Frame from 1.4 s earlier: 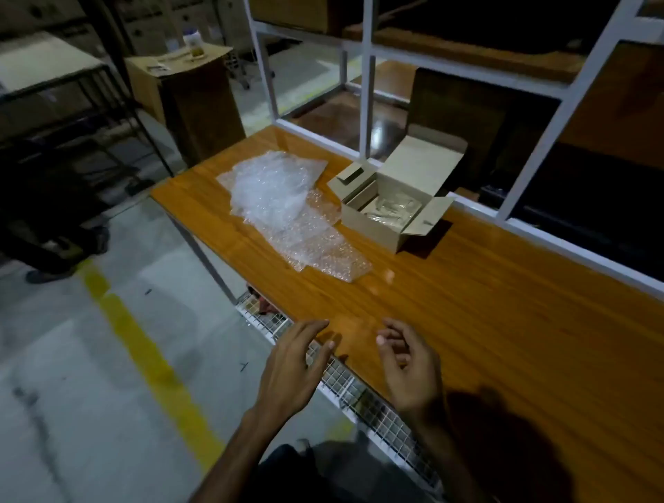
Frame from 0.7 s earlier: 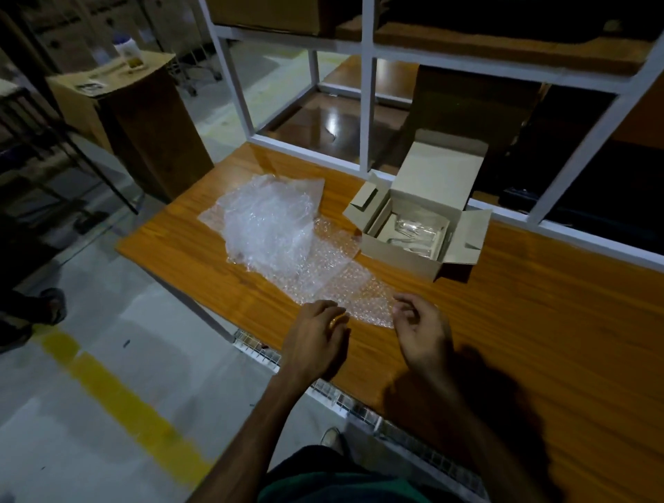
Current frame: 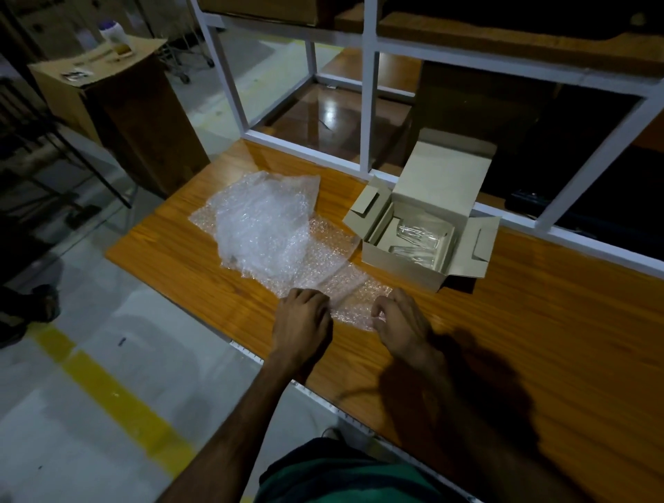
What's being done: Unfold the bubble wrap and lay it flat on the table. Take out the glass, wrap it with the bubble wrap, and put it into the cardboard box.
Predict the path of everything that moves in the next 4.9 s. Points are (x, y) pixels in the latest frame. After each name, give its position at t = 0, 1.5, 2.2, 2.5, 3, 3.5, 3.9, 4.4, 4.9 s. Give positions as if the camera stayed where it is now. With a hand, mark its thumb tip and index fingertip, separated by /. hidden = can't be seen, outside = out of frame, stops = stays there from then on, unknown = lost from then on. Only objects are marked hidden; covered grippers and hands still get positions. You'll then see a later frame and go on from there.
long bubble wrap sheet: (355, 298) (342, 287) (412, 333) (429, 353) (451, 356) (419, 353) (423, 349) (421, 358) (421, 358)
left hand: (325, 307)/(327, 302) (317, 304)/(316, 283) (337, 333)/(323, 311) (353, 361)/(346, 334) (400, 337)/(387, 313) (353, 310)/(327, 278) (346, 302)/(317, 273) (358, 296)/(329, 266) (343, 305)/(317, 284)
right hand: (372, 320)/(374, 316) (343, 267)/(342, 259) (463, 345)/(483, 319) (496, 378)/(494, 356) (410, 356)/(409, 325) (438, 370)/(446, 328) (455, 371)/(469, 330) (463, 287)/(462, 279) (426, 251)/(440, 251)

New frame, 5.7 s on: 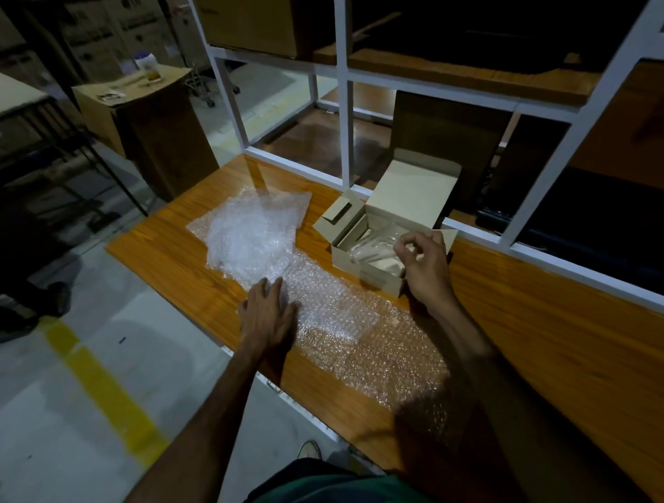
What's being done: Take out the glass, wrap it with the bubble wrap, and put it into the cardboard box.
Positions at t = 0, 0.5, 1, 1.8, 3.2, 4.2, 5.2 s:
small bubble wrap sheet: (327, 304) (327, 304) (327, 304) (305, 292) (359, 313) (366, 314) (362, 327)
clear drinking glass: (376, 246) (355, 310) (362, 313) (364, 321) (373, 334) (373, 334) (365, 333)
left hand: (299, 298)/(280, 278) (298, 287)/(279, 266) (287, 283)/(276, 260) (289, 261)/(286, 266) (363, 313)/(337, 285) (355, 310)/(361, 308) (366, 320)/(361, 313)
right hand: (395, 245)/(394, 246) (371, 293)/(367, 299) (375, 303)/(369, 308) (374, 327)/(374, 329) (389, 316)/(400, 289) (375, 317)/(387, 280) (373, 309)/(347, 277)

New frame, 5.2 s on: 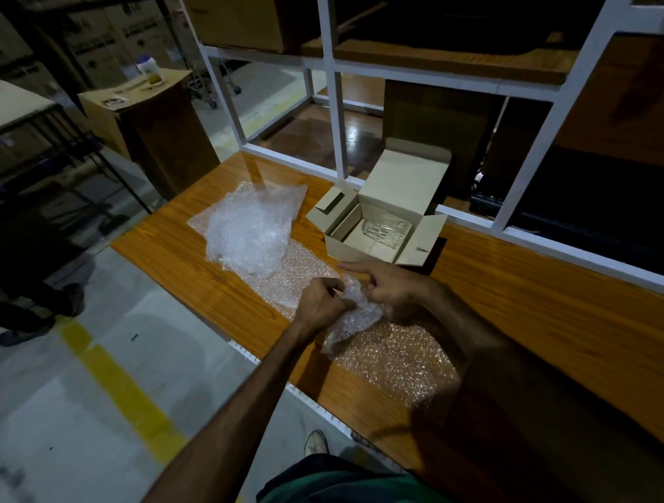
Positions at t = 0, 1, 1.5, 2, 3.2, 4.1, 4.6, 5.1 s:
long bubble wrap sheet: (392, 355) (392, 355) (392, 355) (392, 355) (401, 360) (386, 346) (371, 332) (359, 338)
left hand: (357, 304)/(352, 298) (339, 314)/(350, 292) (352, 343)/(331, 295) (336, 331)/(341, 302) (351, 317)/(347, 302) (359, 308)/(354, 299) (355, 296)/(356, 301) (354, 326)/(359, 290)
right hand: (364, 294)/(338, 264) (370, 302)/(359, 295) (367, 304)/(358, 302) (366, 304)/(359, 302) (400, 326)/(404, 297) (388, 299)/(383, 289) (384, 279)/(370, 297) (369, 304)/(366, 294)

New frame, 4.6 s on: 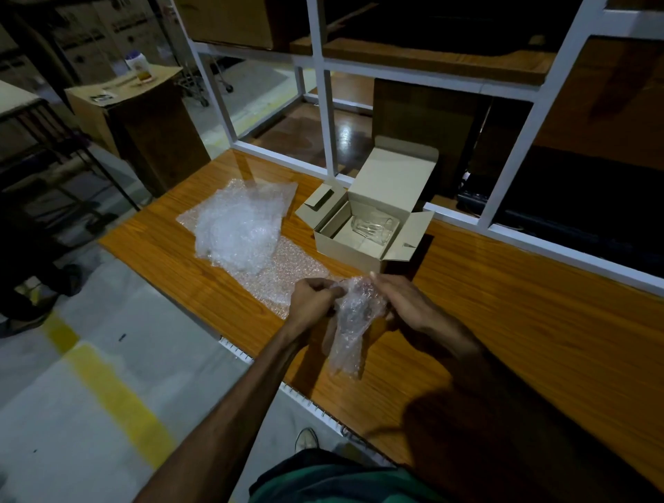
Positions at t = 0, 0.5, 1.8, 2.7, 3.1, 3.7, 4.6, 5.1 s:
long bubble wrap sheet: (355, 322) (346, 329) (339, 322) (342, 306) (344, 306) (344, 308) (350, 308) (346, 313)
left hand: (343, 291)/(344, 295) (342, 320)/(347, 285) (344, 312)/(339, 297) (338, 292)/(337, 291) (347, 295)/(333, 291) (332, 298)/(334, 290) (343, 293)/(337, 292) (348, 295)/(345, 297)
right hand: (370, 273)/(357, 291) (356, 298)/(354, 289) (353, 296)/(359, 281) (352, 295)/(361, 279) (355, 292)/(359, 286) (349, 289)/(355, 281) (365, 284)/(366, 294) (351, 295)/(345, 290)

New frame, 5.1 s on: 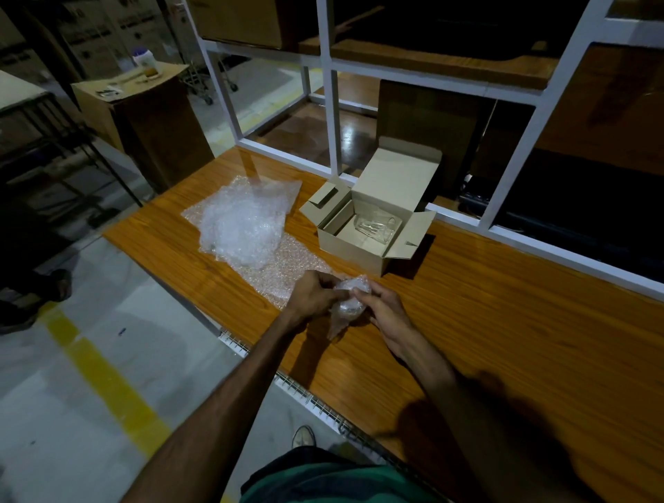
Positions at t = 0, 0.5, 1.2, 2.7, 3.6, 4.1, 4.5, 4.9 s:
long bubble wrap sheet: (348, 308) (346, 307) (352, 294) (357, 225) (371, 237) (368, 238) (358, 235) (358, 235)
clear drinking glass: (349, 301) (346, 301) (352, 294) (357, 225) (371, 237) (368, 238) (358, 235) (358, 235)
left hand: (350, 291)/(347, 293) (348, 288)/(345, 305) (327, 299)/(340, 290) (353, 243)/(362, 201) (356, 247)/(372, 223) (355, 240)/(366, 222) (330, 234)/(332, 225) (290, 299)/(292, 298)
right hand: (353, 290)/(347, 286) (356, 283)/(353, 269) (356, 302)/(361, 275) (372, 249)/(365, 216) (391, 234)/(386, 230) (402, 221)/(393, 222) (388, 227)/(380, 227) (338, 266)/(331, 266)

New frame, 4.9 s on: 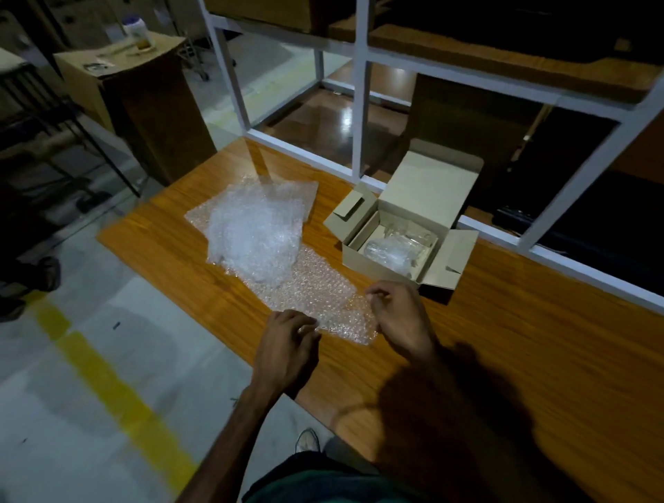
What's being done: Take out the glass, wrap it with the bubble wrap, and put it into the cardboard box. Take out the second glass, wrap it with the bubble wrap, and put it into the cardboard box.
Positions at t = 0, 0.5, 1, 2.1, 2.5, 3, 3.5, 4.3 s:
wide bubble wrap sheet: (311, 290) (311, 290) (308, 267) (334, 278) (362, 310) (368, 313) (392, 320) (428, 252)
pile of bubble wrap sheets: (254, 228) (254, 228) (254, 228) (245, 226) (259, 257) (270, 258) (265, 266) (279, 275)
left hand: (314, 327)/(316, 325) (303, 324)/(311, 321) (296, 289)/(296, 285) (250, 275)/(267, 239) (314, 305)/(307, 271) (278, 248)/(277, 248) (322, 302)/(313, 274) (367, 241)/(365, 241)
right hand: (371, 293)/(363, 293) (400, 230)/(396, 227) (309, 252)/(318, 257) (369, 270)/(368, 289) (380, 320)/(379, 331) (415, 321)/(418, 334) (413, 315)/(417, 321) (475, 230)/(458, 234)

